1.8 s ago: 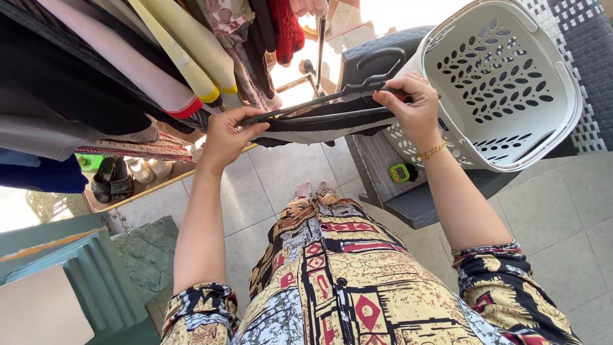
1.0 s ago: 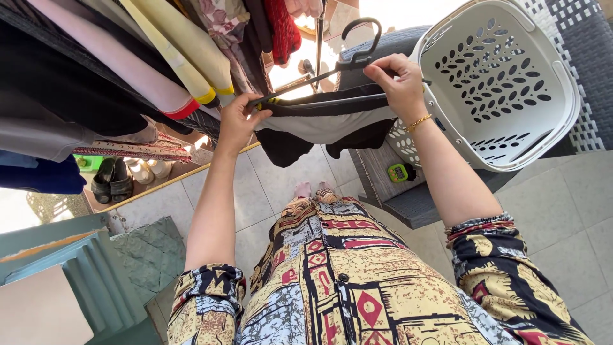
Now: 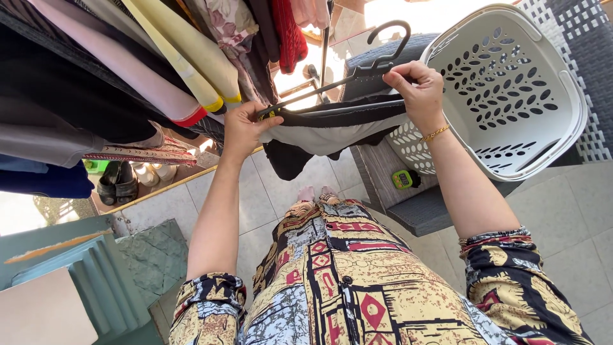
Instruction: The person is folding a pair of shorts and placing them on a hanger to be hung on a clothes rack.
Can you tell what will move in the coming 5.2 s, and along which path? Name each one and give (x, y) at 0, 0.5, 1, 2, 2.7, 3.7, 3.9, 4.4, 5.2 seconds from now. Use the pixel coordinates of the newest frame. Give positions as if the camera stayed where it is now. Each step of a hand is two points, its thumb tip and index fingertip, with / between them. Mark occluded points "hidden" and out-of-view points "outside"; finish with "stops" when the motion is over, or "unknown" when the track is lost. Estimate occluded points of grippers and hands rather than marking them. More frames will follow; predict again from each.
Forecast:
black plastic hanger: (366, 74) (360, 77) (358, 85) (349, 61) (344, 55) (333, 54) (334, 58) (333, 61) (330, 75)
black and gray shorts: (333, 129) (331, 116) (334, 118) (341, 111) (336, 117) (331, 120) (329, 122) (330, 118) (323, 131)
left hand: (282, 120)/(277, 115) (275, 116)/(270, 102) (283, 123)/(260, 100) (319, 79)/(311, 73) (314, 75)/(306, 67) (302, 73)/(294, 64) (301, 75)/(294, 67) (302, 81)/(296, 74) (300, 90)/(294, 83)
right hand: (387, 74)/(390, 74) (379, 75)/(382, 71) (389, 81)/(383, 74) (435, 90)/(439, 77) (432, 79)/(437, 68) (424, 90)/(428, 83) (421, 101)/(418, 92) (427, 92)/(427, 82) (413, 106)/(409, 99)

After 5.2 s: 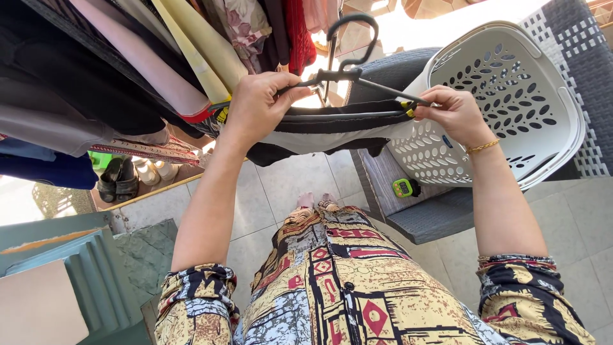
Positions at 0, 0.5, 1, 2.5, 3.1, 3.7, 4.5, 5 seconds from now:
black plastic hanger: (337, 77) (340, 83) (343, 80) (384, 68) (385, 70) (392, 61) (408, 54) (403, 56)
black and gray shorts: (328, 132) (326, 130) (328, 120) (344, 123) (348, 125) (350, 124) (355, 127) (351, 123)
left hand: (308, 90)/(301, 83) (311, 96)/(306, 89) (317, 93)/(309, 84) (270, 96)/(272, 90) (278, 111)/(278, 105) (280, 110)/(276, 98) (276, 105)/(273, 92) (281, 105)/(278, 86)
right hand: (417, 111)/(414, 104) (402, 120)/(403, 102) (379, 108)/(380, 78) (401, 79)/(403, 72) (399, 82)/(403, 73) (406, 74)/(412, 63) (422, 68)/(428, 58) (416, 74)/(423, 63)

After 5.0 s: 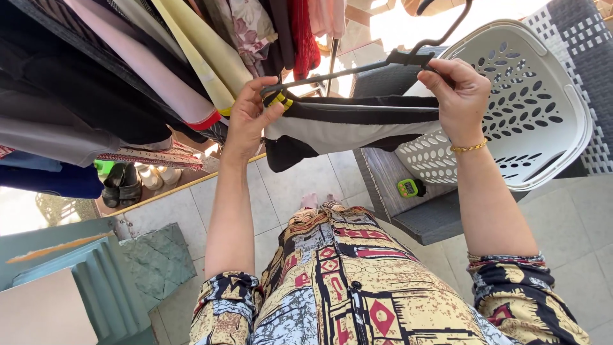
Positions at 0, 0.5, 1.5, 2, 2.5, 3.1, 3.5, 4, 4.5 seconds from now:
black plastic hanger: (406, 59) (406, 61) (372, 100) (377, 122) (404, 120) (462, 88) outside outside outside
black and gray shorts: (354, 127) (352, 131) (357, 144) (351, 166) (372, 177) (411, 182) (405, 157) (418, 75) outside
left hand: (284, 109)/(280, 90) (277, 97)/(278, 96) (310, 104)/(301, 99) (326, 108)/(315, 99) (358, 71)/(337, 39) (409, 45)/outside (425, 12)/outside outside outside
right hand: (419, 76)/(426, 66) (423, 79)/(427, 69) (412, 117)/(406, 106) (403, 154)/(382, 149) (430, 165)/(404, 150) (491, 162)/(468, 125) (517, 84)/(503, 38) outside outside

